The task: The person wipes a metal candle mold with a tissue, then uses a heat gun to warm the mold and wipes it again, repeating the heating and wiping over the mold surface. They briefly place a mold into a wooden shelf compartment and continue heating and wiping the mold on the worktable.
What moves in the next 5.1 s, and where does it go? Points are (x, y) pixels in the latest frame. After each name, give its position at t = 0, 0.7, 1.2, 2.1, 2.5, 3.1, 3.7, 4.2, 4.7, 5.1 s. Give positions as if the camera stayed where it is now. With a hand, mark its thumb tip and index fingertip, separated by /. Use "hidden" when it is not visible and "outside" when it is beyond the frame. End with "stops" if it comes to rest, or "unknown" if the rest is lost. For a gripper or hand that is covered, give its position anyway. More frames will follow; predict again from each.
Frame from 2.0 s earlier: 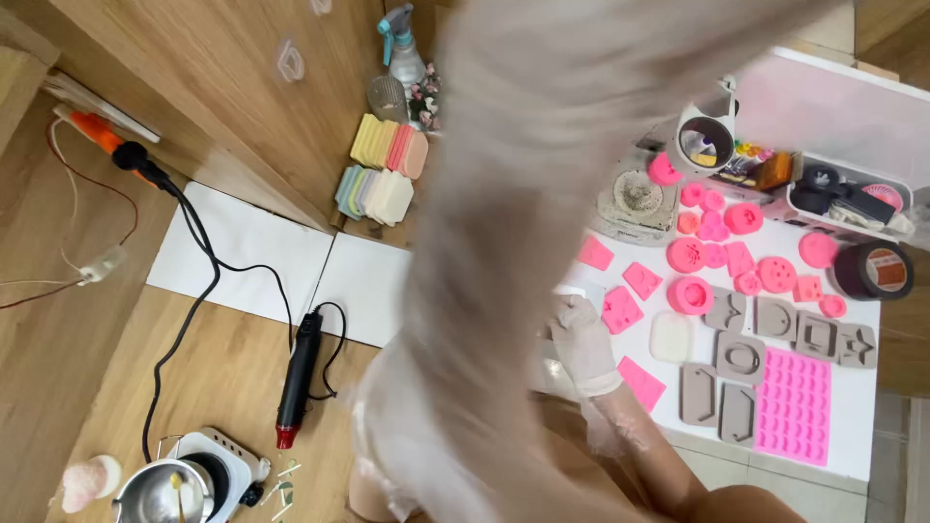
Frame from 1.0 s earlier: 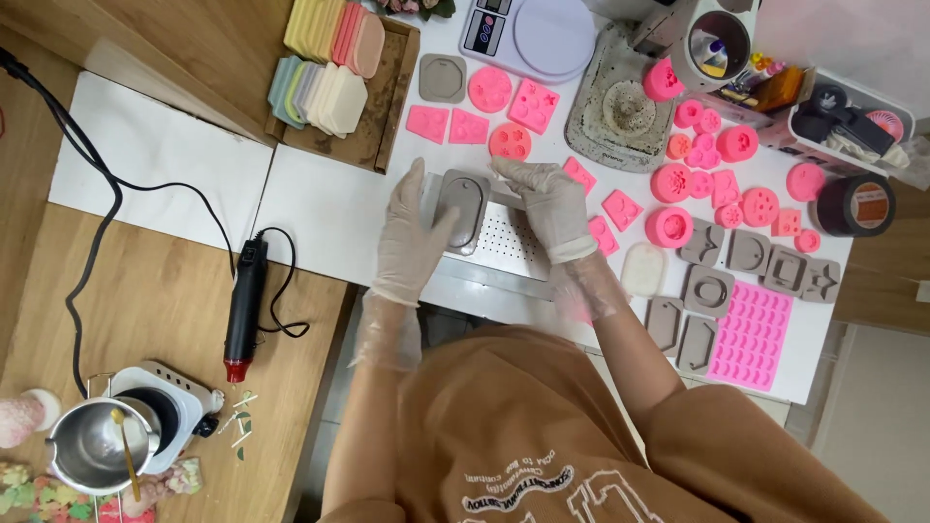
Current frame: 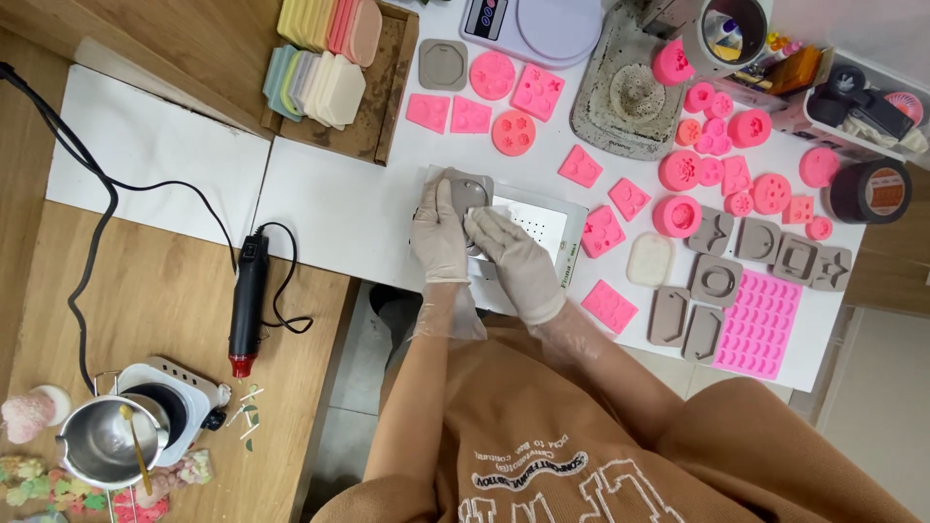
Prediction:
gray oval-cavity mold: (466, 208) (459, 225) (447, 231) (308, 362) (226, 401) (222, 385) (6, 463) (25, 414) outside outside
white tissue: (474, 218) (468, 207) (462, 242) (409, 241) (365, 239) (231, 246) (159, 220) (135, 215) (109, 210) (108, 229)
left hand: (445, 186)/(445, 178) (493, 269)/(431, 200) (493, 275)/(436, 203) (369, 288)/(314, 227) (208, 314)/(284, 231) (223, 249)/(266, 197) (26, 241)/(152, 134) (53, 224)/(124, 104) outside/(33, 114) outside/(0, 138)
right hand: (495, 249)/(467, 221) (489, 238)/(457, 208) (500, 256)/(494, 247) (393, 265)/(368, 242) (386, 240)/(379, 205) (282, 280)/(224, 248) (218, 254)/(149, 226) (238, 284)/(179, 270) (193, 287)/(105, 239) (206, 305)/(82, 275)

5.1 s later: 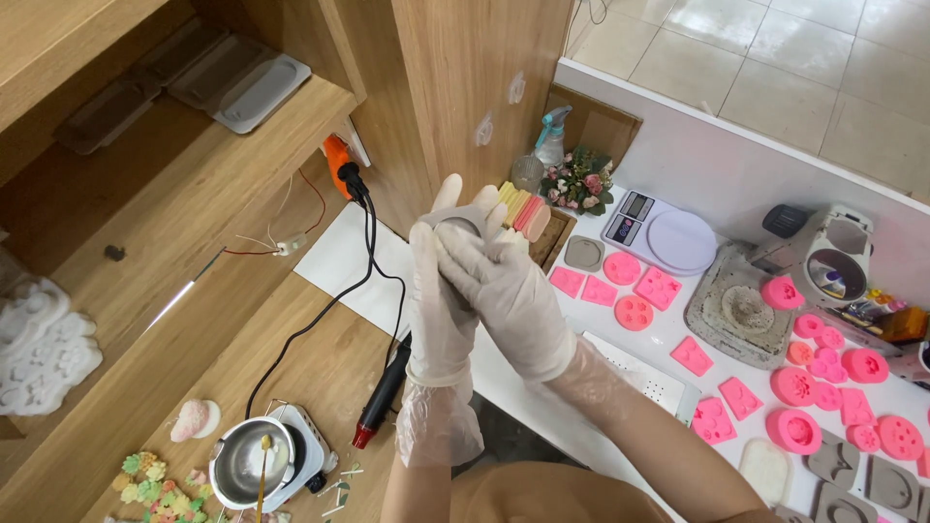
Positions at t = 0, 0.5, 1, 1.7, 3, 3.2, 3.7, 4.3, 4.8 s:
gray oval-cavity mold: (456, 259) (444, 238) (473, 282) (483, 293) (429, 279) (429, 282) (361, 337) (289, 449) (337, 321)
white tissue: (455, 231) (450, 247) (467, 313) (485, 273) (444, 288) (422, 281) (435, 360) (448, 374) (514, 321)
left hand: (413, 231)/(445, 184) (393, 202)/(433, 152) (452, 229)/(499, 214) (458, 244)/(518, 253) (384, 250)/(424, 218) (369, 248)/(421, 211) (299, 319)/(333, 283) (283, 416)/(286, 331) (306, 325)/(276, 291)
right hand: (467, 286)/(433, 247) (476, 275)/(439, 244) (487, 356)/(449, 340) (485, 309)/(469, 287) (459, 315)/(436, 287) (439, 310)/(411, 290) (467, 393)/(420, 374) (462, 398)/(450, 390) (522, 334)/(511, 324)

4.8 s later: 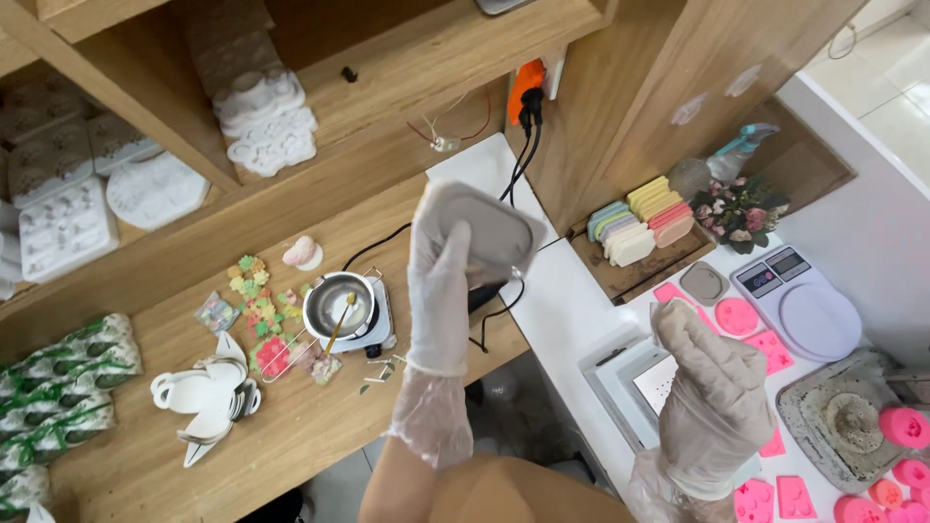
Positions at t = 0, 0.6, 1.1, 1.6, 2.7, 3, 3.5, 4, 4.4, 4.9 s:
gray oval-cavity mold: (484, 232) (512, 25) (538, 26) (550, 20) (556, 14) (551, 21) (557, 15) (559, 7) (556, 7) (567, 5)
white tissue: (664, 317) (667, 286) (687, 278) (714, 268) (712, 271) (707, 280) (707, 290) (712, 289) (708, 293) (712, 299)
left hand: (461, 222)/(445, 179) (516, 52)/(445, 9) (545, 62)/outside (547, 63)/outside (565, 46)/outside (565, 58)/outside (563, 44)/outside (571, 33)/outside (566, 30)/outside (582, 57)/outside
right hand: (662, 334)/(665, 317) (705, 335)/(679, 304) (741, 323)/(708, 290) (703, 297)/(718, 274) (719, 314)/(715, 288) (739, 326)/(716, 299) (756, 334)/(721, 307) (721, 334)/(719, 309) (751, 337)/(722, 307) (733, 341)/(719, 312)

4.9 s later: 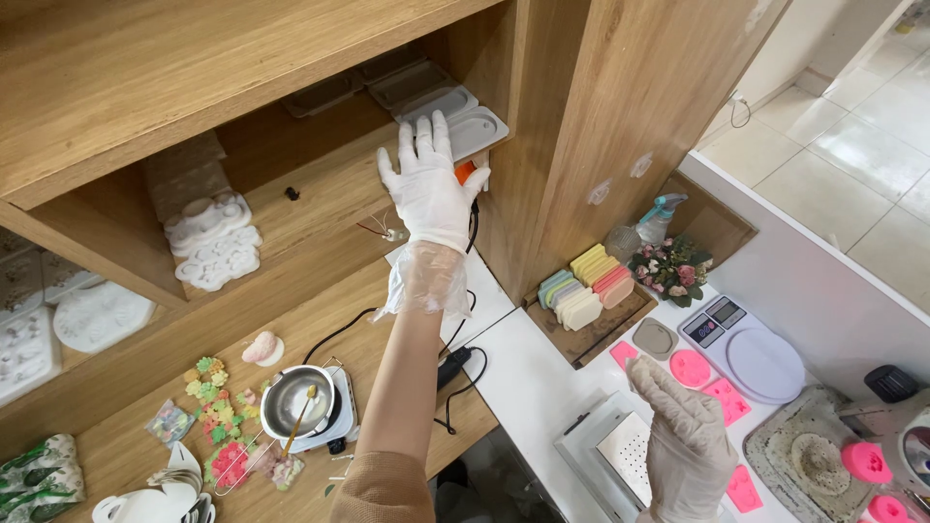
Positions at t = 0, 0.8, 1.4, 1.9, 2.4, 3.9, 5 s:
white tissue: (636, 368) (725, 460) (694, 500) (657, 453) (655, 469) outside (647, 481)
gray pointed-tag mold: hidden outside outside outside outside outside (633, 449)
left hand: (488, 170)/(431, 110) (668, 431)/(669, 410) (703, 475)/(698, 477) (661, 424)/(655, 429) (656, 440)/(648, 443) (608, 421)/(609, 427) (481, 421)/(485, 424)
right hand: (660, 407)/(646, 378) (736, 477)/(733, 451) (690, 502)/(716, 487) (671, 482)/(657, 466) (664, 476)/(653, 477) outside (650, 481)/(661, 490)

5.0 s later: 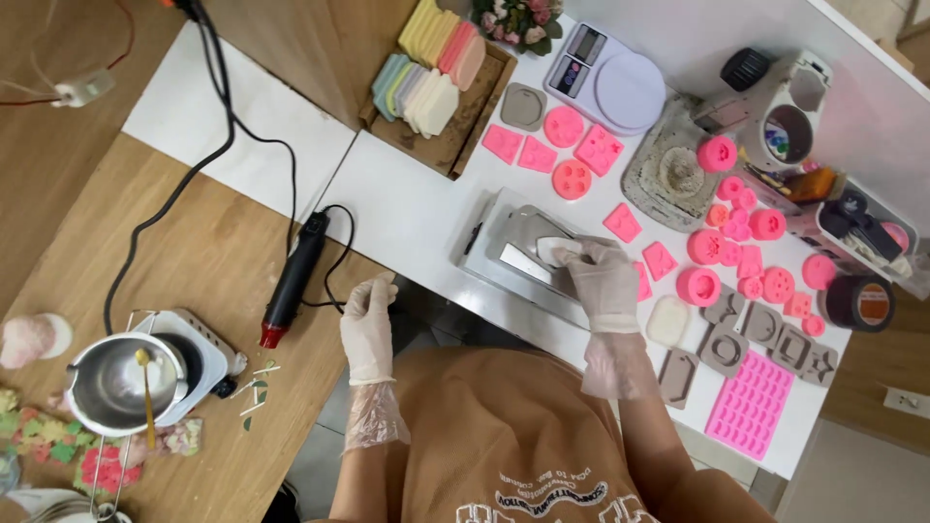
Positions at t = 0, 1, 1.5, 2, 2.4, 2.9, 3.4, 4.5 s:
white tissue: (555, 250) (604, 268) (653, 298) (722, 339) (801, 386) (585, 292) (565, 265) (469, 264)
gray pointed-tag mold: (538, 238) (520, 246) stops
black heat gun with red nozzle: (294, 279) (311, 245) (350, 222) (419, 241) (418, 197) (433, 160) (449, 144) (454, 115)
left hand: (378, 281)/(385, 278) (336, 240)/(309, 221) (306, 159)/(306, 163) (357, 174)/(362, 176) (382, 120)/(383, 125) (407, 91)/(405, 95) (439, 75)/(436, 80) (436, 50)/(451, 77)
right hand: (558, 251)/(569, 250) (625, 282)/(633, 275) unknown

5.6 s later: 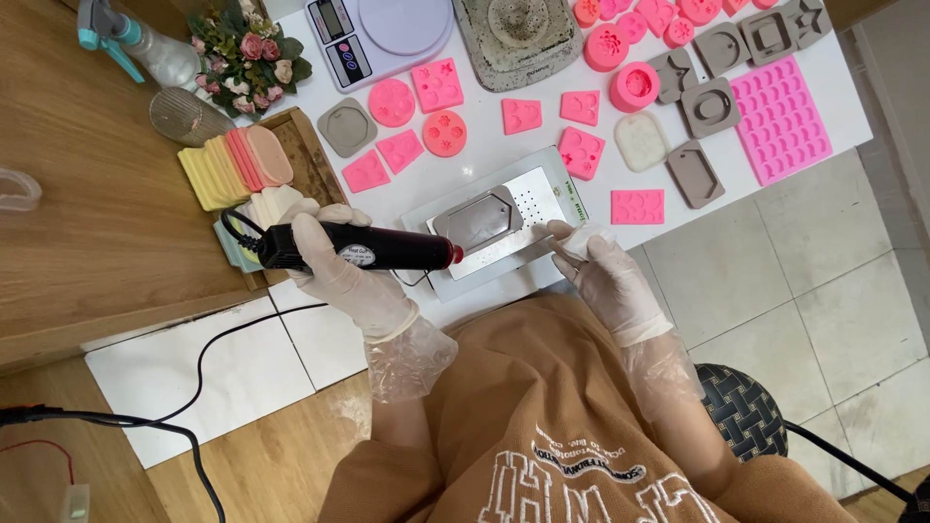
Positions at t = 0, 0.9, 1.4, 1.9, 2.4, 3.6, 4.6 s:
white tissue: (580, 241) (578, 244) (578, 245) (576, 248) (575, 244) (563, 196) (554, 181)
black heat gun with red nozzle: (360, 248) (343, 256) (352, 237) (349, 228) (372, 264) (393, 163) (445, 107)
left hand: (302, 221)/(308, 206) (300, 230)/(297, 215) (313, 208)/(284, 202) (302, 196)/(287, 191) (335, 232)/(334, 220) (351, 112)/(366, 124) (420, 27)/(420, 41)
right hand: (598, 237)/(562, 226) (600, 239)/(577, 236) (594, 244)/(572, 244) (590, 242)/(564, 237) (590, 240)/(565, 235) (578, 200)/(566, 196) (567, 184)/(565, 184)

